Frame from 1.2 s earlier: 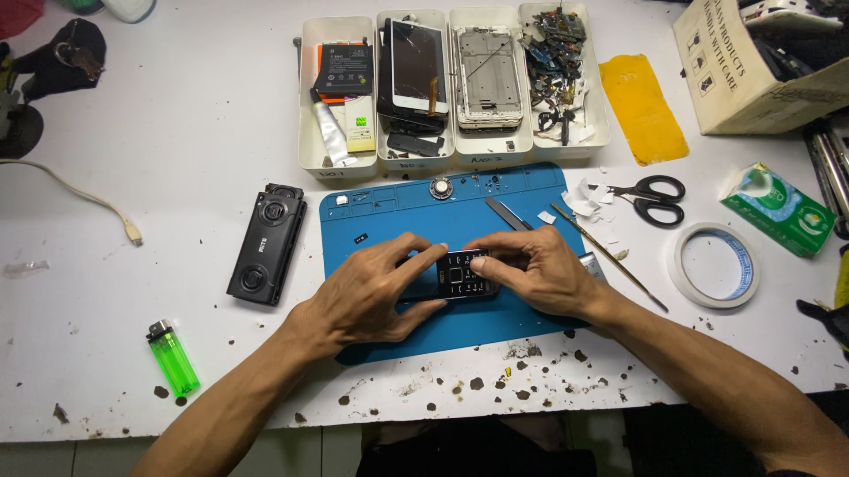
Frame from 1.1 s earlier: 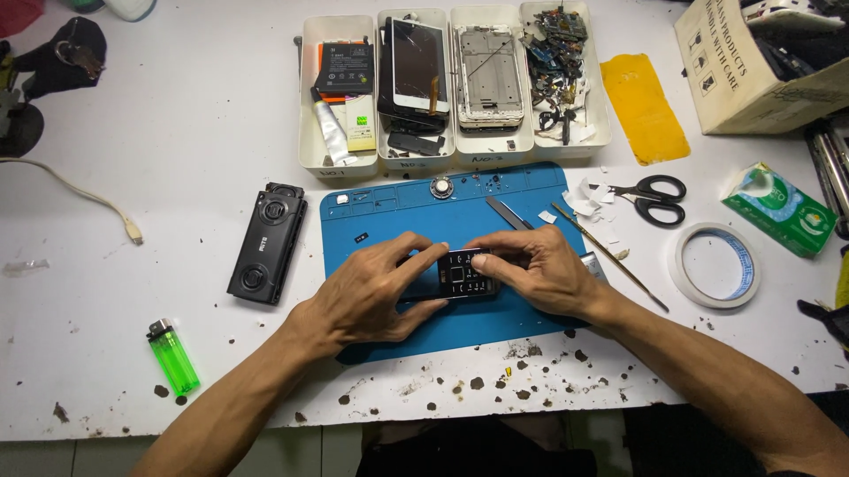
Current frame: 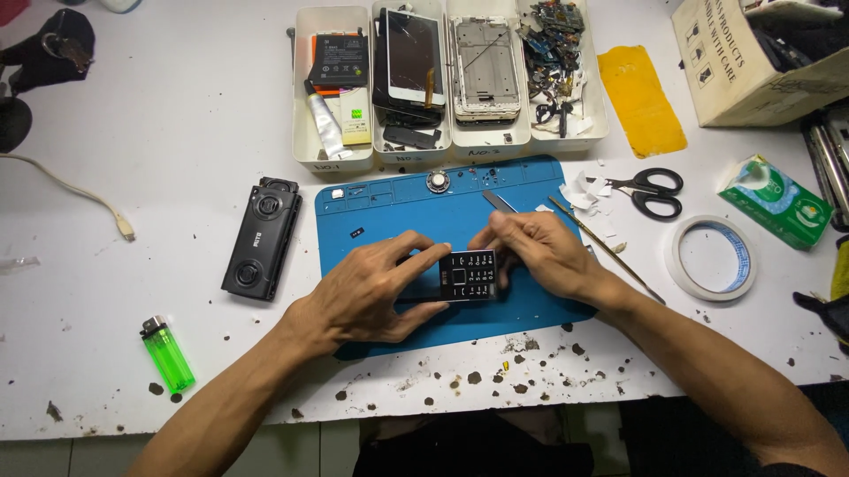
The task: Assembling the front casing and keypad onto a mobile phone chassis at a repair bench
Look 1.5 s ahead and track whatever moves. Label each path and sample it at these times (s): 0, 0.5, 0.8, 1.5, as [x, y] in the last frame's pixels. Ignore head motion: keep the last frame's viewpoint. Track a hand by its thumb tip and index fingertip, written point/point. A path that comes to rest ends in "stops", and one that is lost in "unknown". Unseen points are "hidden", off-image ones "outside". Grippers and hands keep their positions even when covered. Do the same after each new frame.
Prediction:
right hand: [497, 218]/[469, 246] [495, 268]/[463, 241] [498, 251]/[471, 243] [496, 258]/[474, 246]

